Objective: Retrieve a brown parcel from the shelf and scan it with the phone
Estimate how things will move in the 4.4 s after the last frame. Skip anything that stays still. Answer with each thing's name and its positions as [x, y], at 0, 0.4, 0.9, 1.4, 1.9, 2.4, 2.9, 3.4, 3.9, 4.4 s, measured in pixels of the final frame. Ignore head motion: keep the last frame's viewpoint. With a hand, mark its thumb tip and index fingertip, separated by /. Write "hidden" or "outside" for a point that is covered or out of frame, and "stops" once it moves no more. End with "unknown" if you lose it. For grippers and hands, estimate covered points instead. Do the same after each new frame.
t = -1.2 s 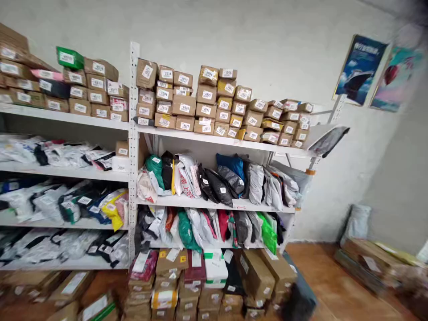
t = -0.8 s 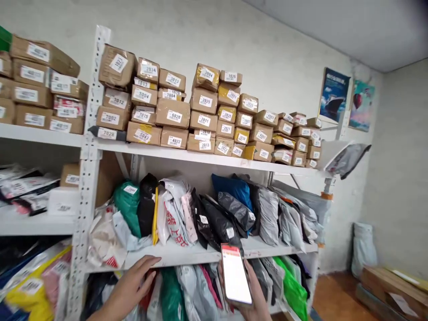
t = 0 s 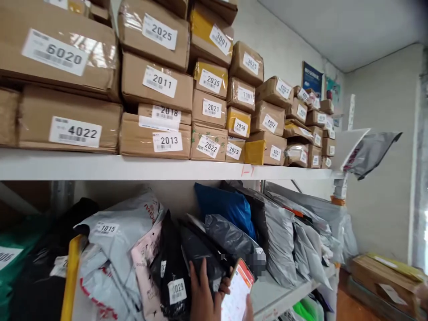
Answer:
smartphone: [236, 293] [217, 277] [199, 232] [176, 238] hidden hidden hidden hidden hidden hidden
left hand: [208, 289]/[202, 259] [191, 283]/[199, 257] [176, 272]/[177, 246] [22, 213]/[40, 185] outside outside [80, 0]/outside unknown
right hand: [242, 287]/[233, 271] [223, 268]/[208, 261] [200, 217]/[190, 227] [177, 244]/[176, 241] outside outside unknown

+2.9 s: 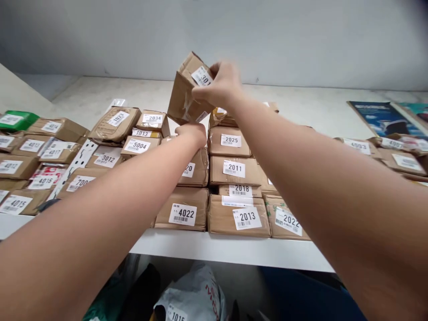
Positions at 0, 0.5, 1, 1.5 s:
flat brown cardboard parcel: [192, 128] [172, 114] [120, 199] outside
small brown box labeled 3013: [193, 87] [193, 99] [172, 128] [137, 121]
right hand: [194, 94]/[203, 81] [193, 113]/[194, 93] [173, 138]/[174, 125] [189, 241]/[181, 225]

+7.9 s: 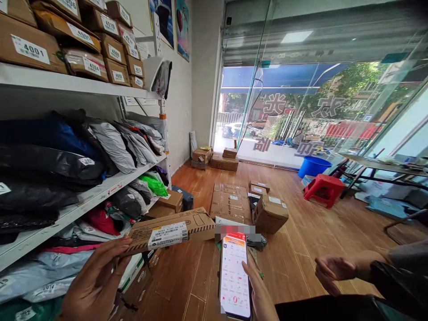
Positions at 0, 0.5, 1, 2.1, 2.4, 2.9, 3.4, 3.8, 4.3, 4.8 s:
smartphone: [235, 276] [222, 283] [204, 292] [195, 313] [201, 307] [195, 290] [194, 288] [194, 262] [197, 265] [200, 270]
flat brown cardboard parcel: [171, 232] [170, 229] [175, 234] [171, 239] [166, 249] [166, 254] [166, 251] [162, 250] [157, 243] [156, 249]
left hand: [127, 260]/[127, 248] [123, 262]/[131, 257] [151, 263]/[164, 255] [146, 273]/[158, 264] [141, 283]/[153, 275] [140, 290]/[157, 281] [144, 283]/[159, 274] [140, 280]/[154, 271] [128, 265]/[131, 255] [123, 272]/[125, 260]

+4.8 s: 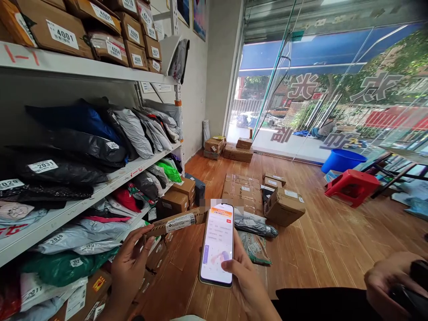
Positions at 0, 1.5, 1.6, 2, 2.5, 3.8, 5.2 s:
smartphone: [218, 244] [218, 256] [218, 255] [218, 249] [217, 246] [217, 241] [231, 250]
flat brown cardboard parcel: [177, 223] [183, 229] [183, 228] [184, 225] [183, 222] [183, 212] [197, 211]
left hand: [151, 238]/[152, 229] [153, 243]/[154, 236] [154, 243]/[154, 235] [154, 241]/[154, 234] [155, 237]/[154, 229] [159, 222]/[156, 215] [172, 215]/[174, 208]
right hand: [220, 264]/[224, 221] [230, 232]/[216, 234] unknown

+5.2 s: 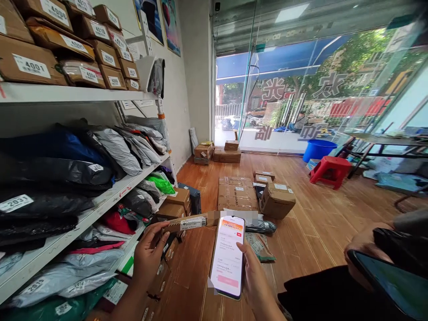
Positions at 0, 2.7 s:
smartphone: [228, 255] outside
flat brown cardboard parcel: [189, 223] [313, 274]
left hand: [167, 231]/[168, 224] [247, 315]/outside
right hand: [235, 240]/[230, 234] outside

